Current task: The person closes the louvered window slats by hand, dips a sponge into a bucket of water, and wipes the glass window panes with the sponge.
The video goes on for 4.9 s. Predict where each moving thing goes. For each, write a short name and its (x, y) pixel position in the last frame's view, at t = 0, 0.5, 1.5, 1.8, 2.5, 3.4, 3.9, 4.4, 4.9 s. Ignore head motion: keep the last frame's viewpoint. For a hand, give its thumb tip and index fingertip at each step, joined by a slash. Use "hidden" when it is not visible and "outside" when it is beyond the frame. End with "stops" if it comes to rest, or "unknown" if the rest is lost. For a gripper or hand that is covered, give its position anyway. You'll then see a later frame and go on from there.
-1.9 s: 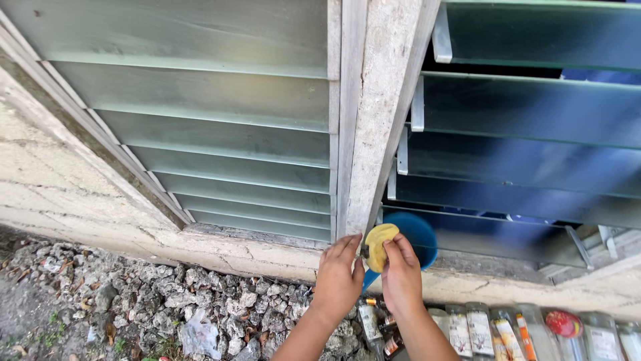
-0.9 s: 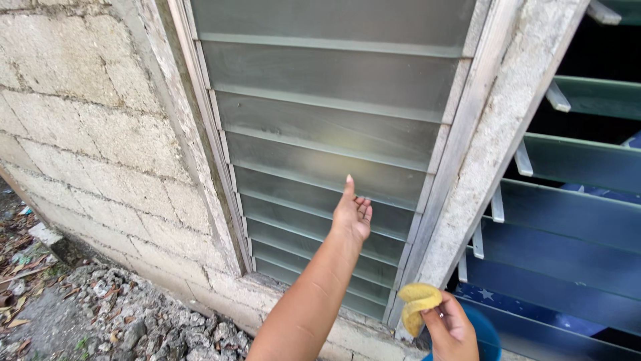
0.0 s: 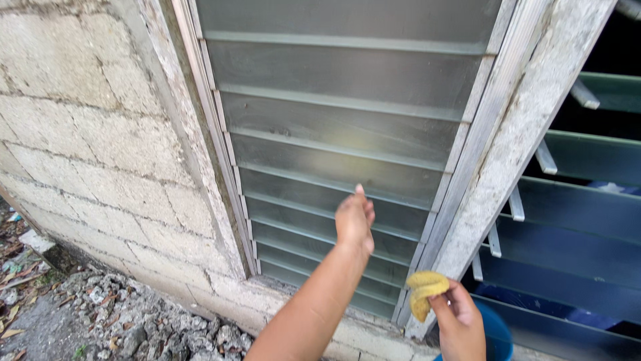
yellow sponge: (425, 291) (441, 306) (405, 328) (408, 336) (413, 336) (427, 332) stops
frosted glass louver slats: (330, 225) (330, 225) (326, 256) stops
left hand: (358, 186)/(363, 194) (350, 116)/(352, 106) (335, 239)/(341, 250) (329, 232)/(339, 250) (333, 235)/(327, 248) (324, 207)/(326, 213) (342, 178)/(347, 186) (345, 177)/(347, 185) (327, 169)/(335, 182)
right hand: (432, 294)/(431, 279) (448, 308)/(448, 293) (411, 328)/(409, 318) (414, 335)/(411, 329) (419, 338)/(417, 329) (434, 334)/(430, 325) stops

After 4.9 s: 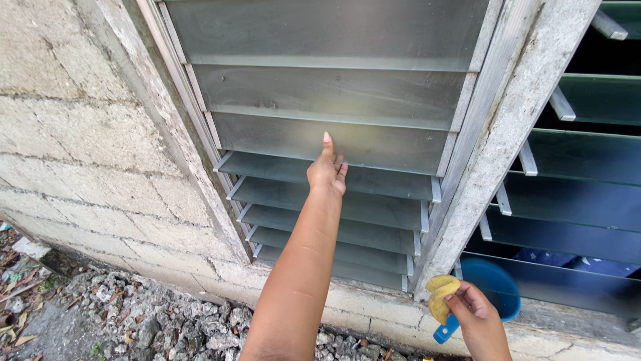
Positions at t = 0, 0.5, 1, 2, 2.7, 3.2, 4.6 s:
yellow sponge: (441, 294) (414, 245) (402, 161) (411, 226) (468, 297) hidden (429, 285)
left hand: (324, 134)/(334, 147) (328, 140)/(337, 151) (311, 125)/(313, 118) (317, 168)/(320, 164) (397, 327)/(400, 325) (378, 328)/(382, 326) (434, 334)/(433, 327)
right hand: (449, 295)/(445, 286) (422, 248)/(418, 237) (409, 147)/(404, 130) (420, 222)/(414, 206) (472, 296)/(475, 291) (461, 296)/(461, 291) (423, 285)/(421, 296)

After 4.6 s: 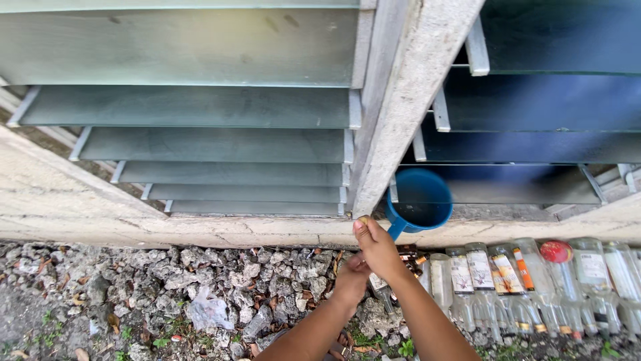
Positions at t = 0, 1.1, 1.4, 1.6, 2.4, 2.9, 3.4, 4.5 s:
yellow sponge: (364, 221) (240, 199) (213, 120) (179, 109) (124, 96) (40, 100) (24, 105) hidden
left hand: (373, 263)/(374, 255) (173, 194)/(169, 186) (66, 144)/(58, 126) (97, 148)/(85, 118) (26, 110)/(32, 82) (14, 97)/(15, 66) (11, 96)/(9, 64) (10, 97)/(14, 66)
right hand: (357, 223)/(356, 233) (242, 207)/(240, 192) (224, 140)/(221, 120) (166, 154)/(171, 114) (91, 147)/(128, 102) (28, 169)/(49, 106) (7, 185)/(30, 112) (16, 151)/(73, 87)

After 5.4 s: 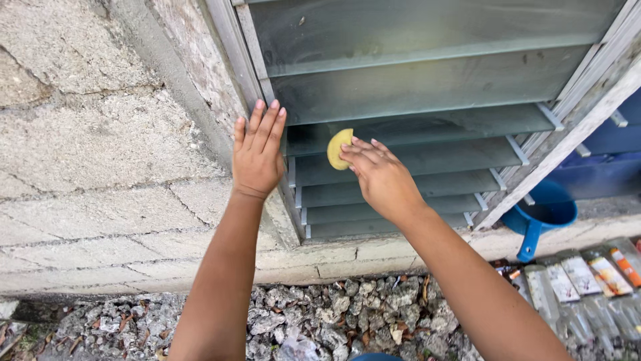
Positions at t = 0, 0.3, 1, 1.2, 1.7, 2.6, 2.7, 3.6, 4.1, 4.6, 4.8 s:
yellow sponge: (340, 148) (428, 204) (528, 213) hidden hidden hidden hidden (522, 226) outside hidden hidden
left hand: (272, 137)/(286, 110) (400, 189)/(408, 175) (549, 260)/(545, 247) (557, 271)/(542, 256) (550, 272)/(532, 254) (544, 270)/(529, 249) (546, 270)/(530, 249) (539, 270)/(522, 243) (519, 132)/(538, 88) outside outside
right hand: (352, 166)/(341, 153) (441, 199)/(437, 189) (537, 215)/(530, 207) (514, 219)/(505, 218) (505, 208)/(501, 210) (522, 208)/(519, 211) (526, 212)/(529, 216) (531, 224)/(525, 216) outside unknown

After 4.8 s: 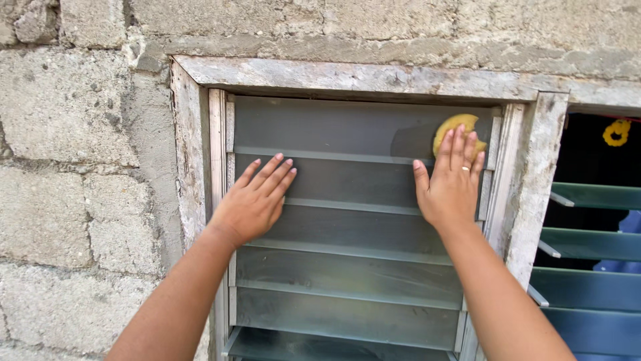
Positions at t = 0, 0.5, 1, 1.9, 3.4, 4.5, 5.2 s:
yellow sponge: (457, 136) (424, 123) (351, 108) (241, 115) (309, 131) (479, 127) (489, 141)
left hand: (280, 199)/(291, 168) (264, 195)/(264, 160) (265, 194)/(262, 159) (248, 185)/(247, 175) (240, 187)/(240, 187) (243, 183)/(254, 158) (247, 181)/(258, 158)
right hand: (402, 166)/(435, 127) (367, 136)/(417, 111) (300, 139)/(345, 106) (243, 160)/(232, 124) (273, 180)/(295, 135) (438, 155)/(478, 123) (435, 167)/(481, 136)

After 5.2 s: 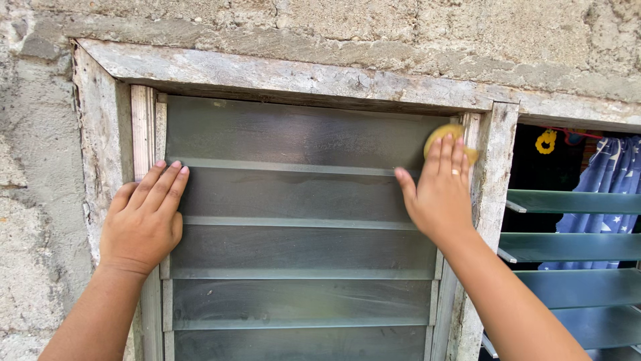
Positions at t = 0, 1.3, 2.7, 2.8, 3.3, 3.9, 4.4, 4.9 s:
yellow sponge: (449, 143) (424, 153) (194, 125) (229, 118) (224, 114) (161, 173) (164, 204) (171, 192)
left hand: (168, 200)/(183, 169) (156, 199)/(168, 164) (155, 213)/(155, 206) (152, 212)/(152, 205) (149, 210)/(149, 205) (145, 208)/(146, 206) stops
right hand: (395, 173)/(439, 139) (385, 175)/(422, 147) (187, 179)/(189, 129) (206, 163)/(216, 116) (195, 169)/(210, 116) (166, 217)/(149, 179) (189, 198)/(171, 178) (176, 223)/(171, 185)

